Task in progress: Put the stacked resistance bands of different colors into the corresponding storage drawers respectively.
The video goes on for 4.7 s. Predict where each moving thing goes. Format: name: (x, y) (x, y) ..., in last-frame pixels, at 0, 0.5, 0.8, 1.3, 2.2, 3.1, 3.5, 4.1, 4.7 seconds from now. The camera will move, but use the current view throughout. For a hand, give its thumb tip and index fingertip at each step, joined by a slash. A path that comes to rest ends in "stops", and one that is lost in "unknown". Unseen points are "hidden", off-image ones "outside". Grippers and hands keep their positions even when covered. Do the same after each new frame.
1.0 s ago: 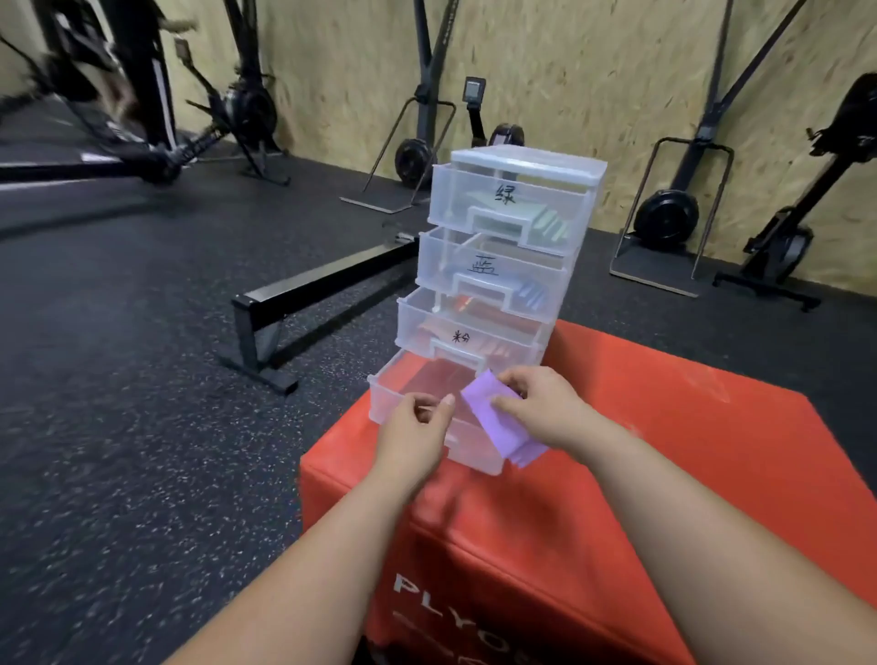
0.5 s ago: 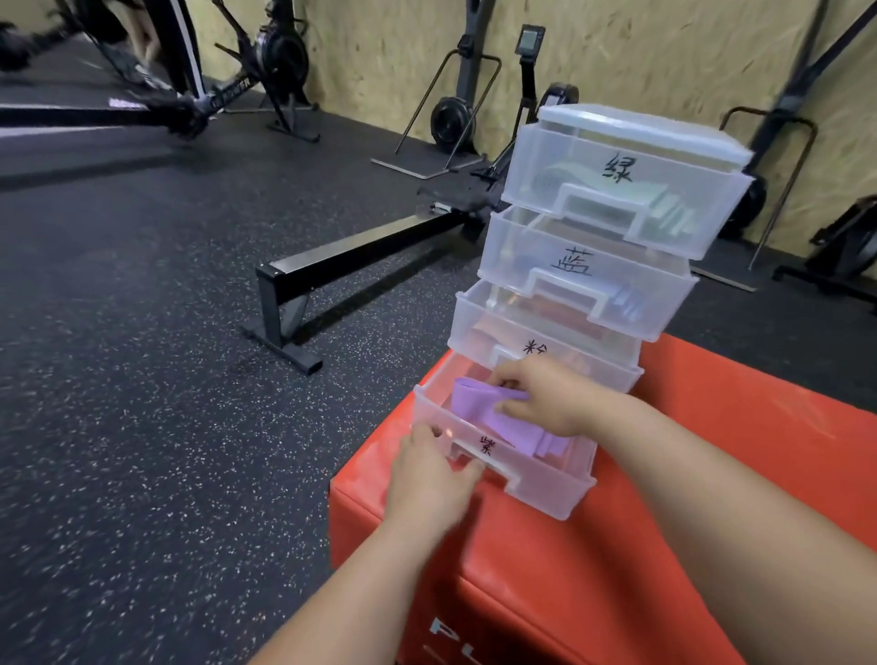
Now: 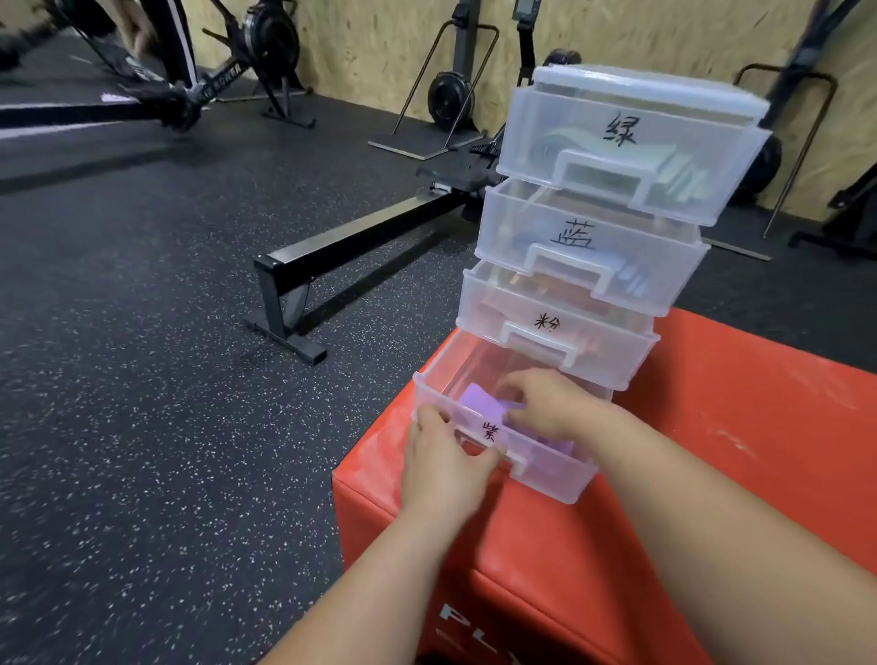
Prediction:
folded purple resistance bands: (510, 422) (522, 397) stops
clear drawer labeled 紫 (purple): (507, 425) (508, 400) (518, 391) stops
clear drawer labeled 蓝 (blue): (582, 250) (582, 250) (582, 250) (582, 250) (582, 250) (579, 238) (588, 224) stops
clear drawer labeled 粉 (pink): (552, 329) (552, 329) (552, 329) (552, 329) (552, 329) (552, 329) (552, 329) (545, 313) (567, 282)
left hand: (502, 444)/(453, 424) (530, 429)/(473, 399) (543, 433)/(487, 398) (507, 512)/(467, 431) (567, 128)/(560, 29) (564, 150)/(557, 66) (569, 156)/(557, 69) (570, 160)/(557, 65) (559, 163)/(553, 69)
right hand: (508, 418)/(495, 389) (572, 410)/(557, 388) (597, 444)/(584, 413) (638, 479)/(627, 432) (620, 211)/(628, 169) (599, 285)/(597, 282) (583, 284)/(598, 250) (575, 349)/(567, 325) (583, 349)/(583, 299)

